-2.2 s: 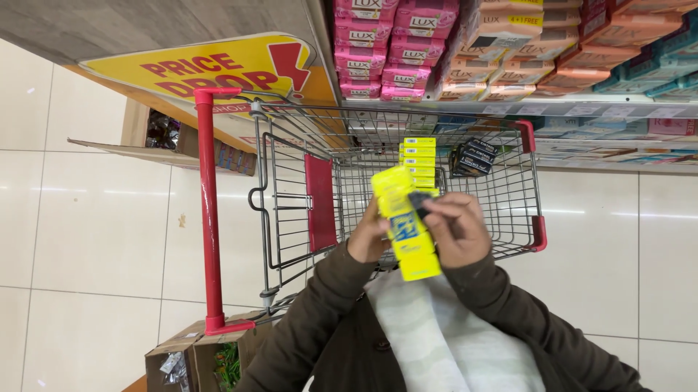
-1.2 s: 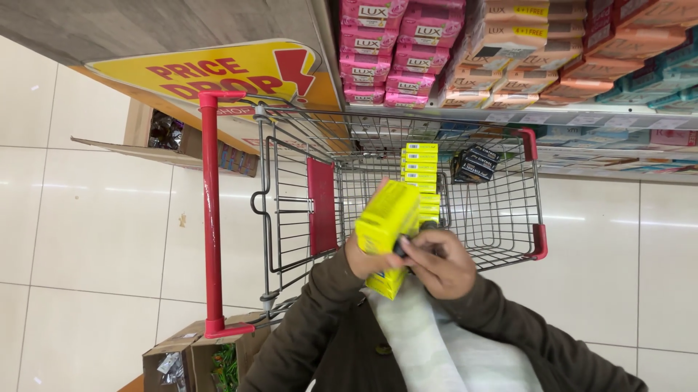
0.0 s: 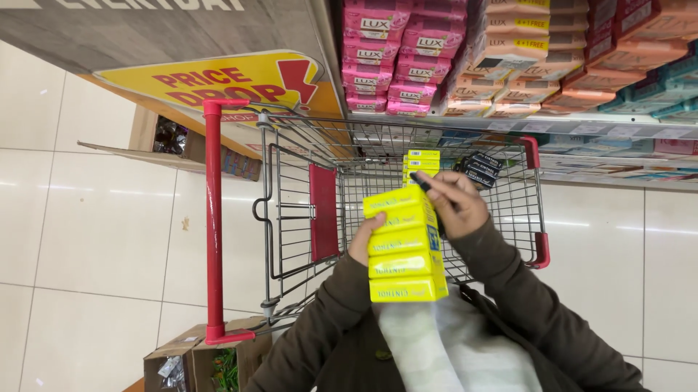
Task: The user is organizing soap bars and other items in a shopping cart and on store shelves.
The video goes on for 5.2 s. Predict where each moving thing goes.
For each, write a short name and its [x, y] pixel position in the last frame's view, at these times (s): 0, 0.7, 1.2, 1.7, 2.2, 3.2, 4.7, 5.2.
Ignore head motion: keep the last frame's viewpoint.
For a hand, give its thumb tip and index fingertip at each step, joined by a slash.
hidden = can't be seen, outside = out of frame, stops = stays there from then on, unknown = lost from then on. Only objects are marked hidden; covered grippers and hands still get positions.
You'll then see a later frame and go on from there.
yellow Cinthol soap multipack: [405, 245] [409, 221] [410, 198] [478, 94] outside outside outside outside
dark plaid cloth: [428, 191] [443, 229] [454, 202] stops
left hand: [381, 214]/[407, 210] [387, 206]/[412, 201] [390, 188]/[406, 178] [483, 184]/[420, 69] outside outside outside [418, 141]/[432, 94]
right hand: [431, 194]/[422, 176] [448, 195]/[451, 179] [420, 228]/[424, 205] [475, 170]/[518, 117] outside outside outside [496, 109]/[481, 90]

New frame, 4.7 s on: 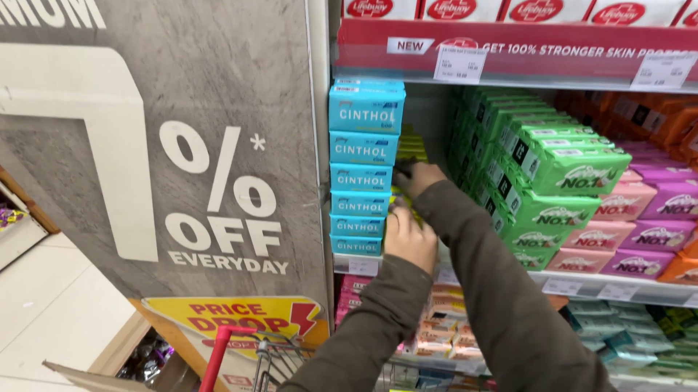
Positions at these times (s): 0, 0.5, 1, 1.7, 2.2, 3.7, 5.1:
yellow Cinthol soap multipack: [404, 200] [417, 207] hidden hidden hidden hidden hidden
left hand: [424, 231]/[412, 213] [394, 383]/[401, 341] outside outside outside outside outside
right hand: [393, 173]/[400, 171] [441, 354]/[427, 340] outside outside outside outside outside

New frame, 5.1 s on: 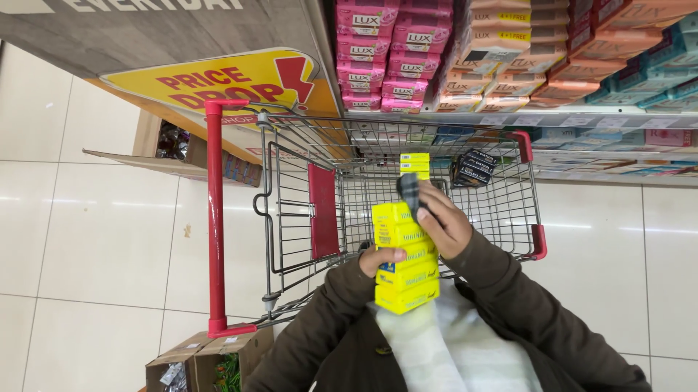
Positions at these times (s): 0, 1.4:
yellow Cinthol soap multipack: [405, 256] [402, 223]
dark plaid cloth: [410, 194] [430, 210]
left hand: [398, 251]/[425, 235] [383, 214]/[409, 217]

